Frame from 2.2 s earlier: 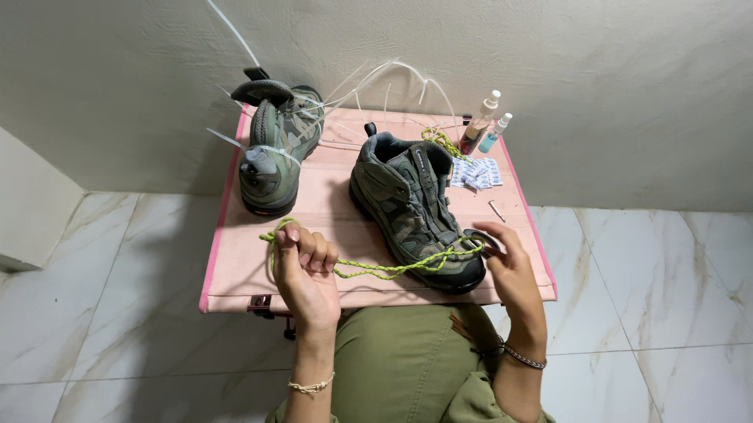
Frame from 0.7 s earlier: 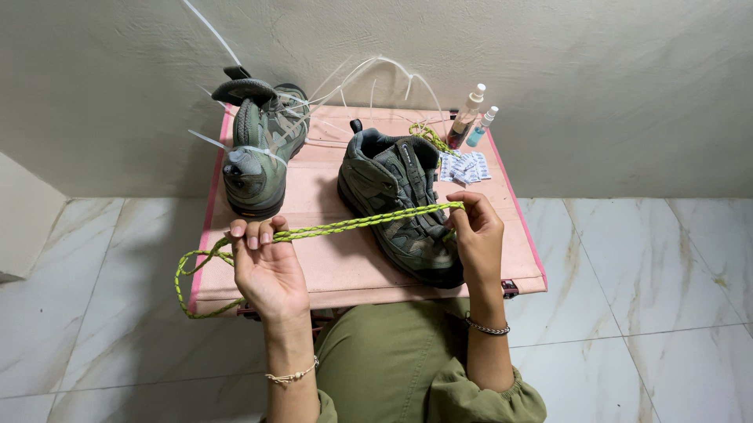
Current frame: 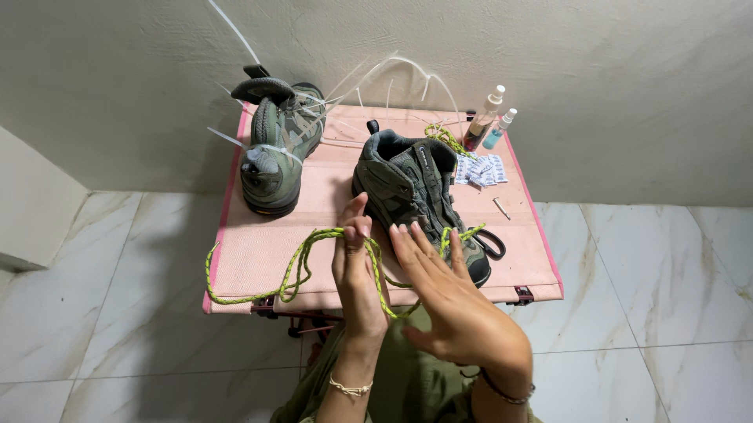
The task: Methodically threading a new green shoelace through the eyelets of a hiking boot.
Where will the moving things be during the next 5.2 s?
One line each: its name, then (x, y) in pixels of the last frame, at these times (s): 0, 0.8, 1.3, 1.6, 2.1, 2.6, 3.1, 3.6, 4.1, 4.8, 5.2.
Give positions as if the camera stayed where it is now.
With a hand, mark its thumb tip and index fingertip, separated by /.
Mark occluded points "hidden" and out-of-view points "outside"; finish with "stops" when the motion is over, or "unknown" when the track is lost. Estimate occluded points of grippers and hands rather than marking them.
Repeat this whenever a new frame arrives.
green shoelace: (374, 256) (405, 238) (422, 221) (449, 231) (412, 239) (403, 241) (357, 234) (411, 247) (349, 221) (370, 228) (372, 222)
left hand: (348, 230)/(365, 206) (346, 221)/(361, 227) (314, 223)/(334, 227) (382, 236)/(405, 246) (323, 225)/(340, 224) (308, 225)/(326, 218) (215, 232)/(233, 219) (405, 263)/(414, 285) (227, 238)/(242, 240) (289, 257)/(313, 267) (289, 248)/(314, 258)
right hand: (410, 329)/(393, 237) (452, 249)/(443, 267) (490, 225)/(486, 214) (390, 248)/(379, 237) (439, 244)/(431, 255) (428, 247)/(420, 255) (437, 240)/(437, 245) (426, 245)/(425, 246) (461, 222)/(460, 224) (501, 213)/(500, 214) (500, 213)/(496, 214)

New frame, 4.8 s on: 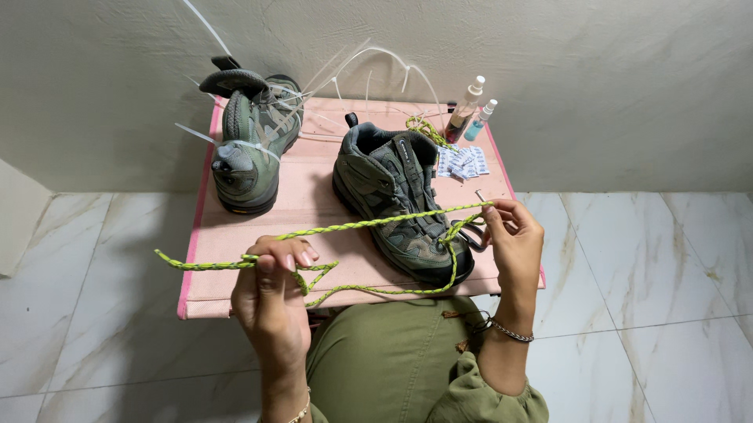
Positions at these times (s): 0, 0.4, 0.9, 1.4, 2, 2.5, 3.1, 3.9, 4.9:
green shoelace: (353, 226) (354, 219) (373, 248) (431, 241) (428, 243) (377, 228) (331, 259) (319, 268) (331, 262)
left hand: (265, 260)/(292, 270) (265, 250)/(293, 260) (277, 236)/(307, 243) (421, 242)/(424, 259) (418, 241)/(419, 259) (269, 209)/(293, 221) (381, 223)/(395, 231) (383, 241)/(366, 193) (427, 245)/(421, 249)
right hand: (486, 206)/(485, 207) (485, 206)/(481, 207) (452, 226)/(451, 223) (476, 211)/(468, 217) (452, 224)/(451, 219) (452, 220)/(449, 199) (446, 229)/(445, 215) (437, 247)/(434, 222) (435, 256)/(432, 230)

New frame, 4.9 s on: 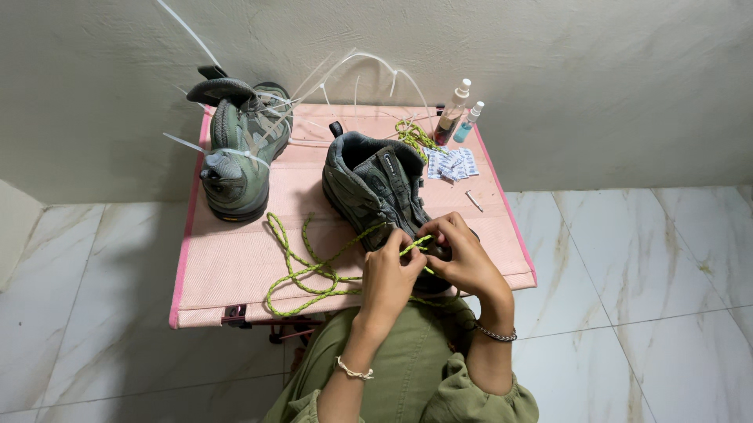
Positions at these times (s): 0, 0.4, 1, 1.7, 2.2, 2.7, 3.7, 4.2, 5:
green shoelace: (322, 269) (328, 263) (324, 264) (403, 206) (410, 220) (394, 231) (392, 226) (370, 226) (398, 210)
left hand: (416, 250)/(410, 254) (414, 220)/(416, 224) (404, 218)/(419, 231) (385, 209)/(400, 224) (383, 229)/(396, 248) (385, 228)/(393, 249) (356, 239)/(366, 263) (352, 233)/(363, 253) (343, 231)/(358, 238)
right hand: (425, 260)/(421, 235) (427, 244)/(424, 230) (432, 225)/(421, 223) (438, 215)/(432, 200) (478, 198)/(459, 210) (402, 226)/(385, 222) (441, 206)/(428, 200) (379, 240)/(371, 197) (452, 199)/(438, 203)

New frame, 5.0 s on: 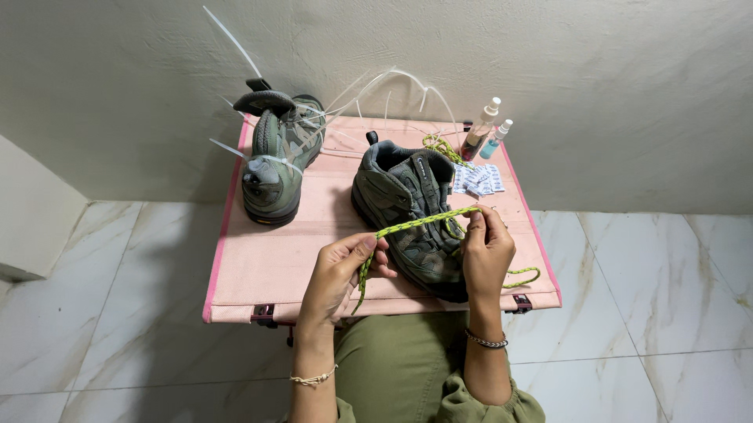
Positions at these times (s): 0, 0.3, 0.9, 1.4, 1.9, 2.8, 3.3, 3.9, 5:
green shoelace: (426, 220) (400, 214) (420, 258) (390, 263) (401, 191) (390, 236) (374, 237) (373, 236) (394, 257)
gray-green hiking boot without zip ties: (412, 216) (412, 216) (414, 216) (394, 223) stops
left hand: (373, 236)/(386, 244) (311, 222)/(328, 220) (430, 275)/(398, 248) (390, 279)/(354, 242) (393, 237)/(371, 204) (356, 232)/(367, 242) (413, 257)/(425, 252) (429, 266)/(429, 267) (314, 218)/(342, 207)
right hand: (480, 212)/(465, 215) (443, 225)/(441, 212) (471, 227)/(464, 250) (431, 252)/(419, 242) (462, 223)/(454, 220) (462, 230)/(458, 223) (405, 256)/(404, 259) (421, 243)/(420, 244) (452, 253)/(430, 243)

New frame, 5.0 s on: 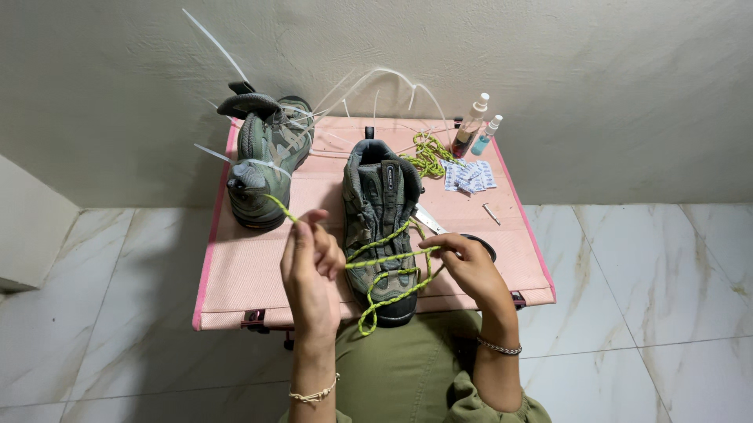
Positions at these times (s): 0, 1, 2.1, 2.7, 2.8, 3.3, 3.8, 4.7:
green shoelace: (382, 260) (360, 256) (372, 244) (360, 249) (359, 249) (345, 254) (365, 269) (355, 268)
left hand: (297, 223)/(326, 211) (308, 236)/(311, 228) (361, 249)/(370, 244) (365, 264)/(368, 265) (366, 267)/(369, 265) (385, 260)/(382, 265) (341, 262)/(343, 259) (365, 278)/(346, 255)
right hand: (442, 253)/(420, 243) (429, 228)/(419, 230) (403, 262)/(409, 253) (406, 268)/(409, 257) (403, 261)/(402, 253) (390, 266)/(386, 262) (485, 214)/(482, 215) (412, 247)/(415, 248)

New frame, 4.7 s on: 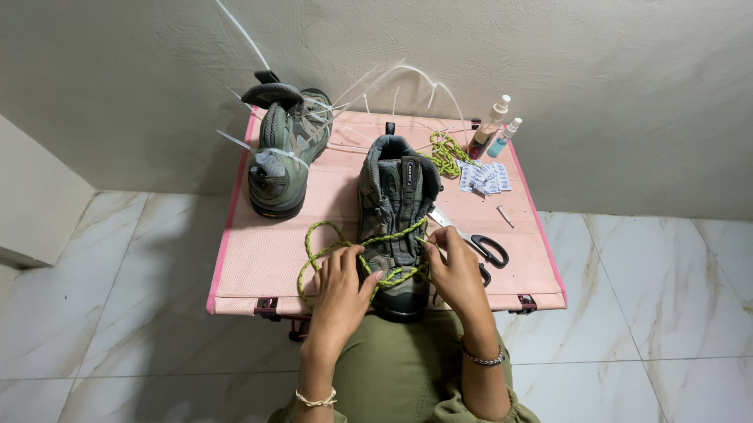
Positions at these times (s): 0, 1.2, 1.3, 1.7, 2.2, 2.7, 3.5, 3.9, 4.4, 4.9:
green shoelace: (371, 263) (387, 232) (391, 230) (403, 218) (414, 249) (409, 248) stops
gray-green hiking boot without zip ties: (395, 221) (384, 199) (388, 197) (391, 193) (388, 192) (383, 192) (386, 189) (387, 191) (384, 192) (390, 191)
left hand: (380, 274)/(362, 250) (403, 277)/(388, 241) (414, 276)/(389, 242) (407, 247)/(415, 236) (405, 256)/(412, 240) (407, 244)/(408, 233) (411, 245)/(411, 232) (410, 248)/(413, 237) (411, 252)/(409, 244) (406, 244)/(404, 241)
right hand: (429, 246)/(432, 247) (428, 180)/(426, 178) (428, 183)/(428, 181) (432, 236)/(437, 234) (428, 252)/(429, 252) (425, 250)/(424, 247) (429, 242)/(429, 241) (428, 253)/(429, 250) (425, 247)/(425, 244) (420, 250)/(422, 248)

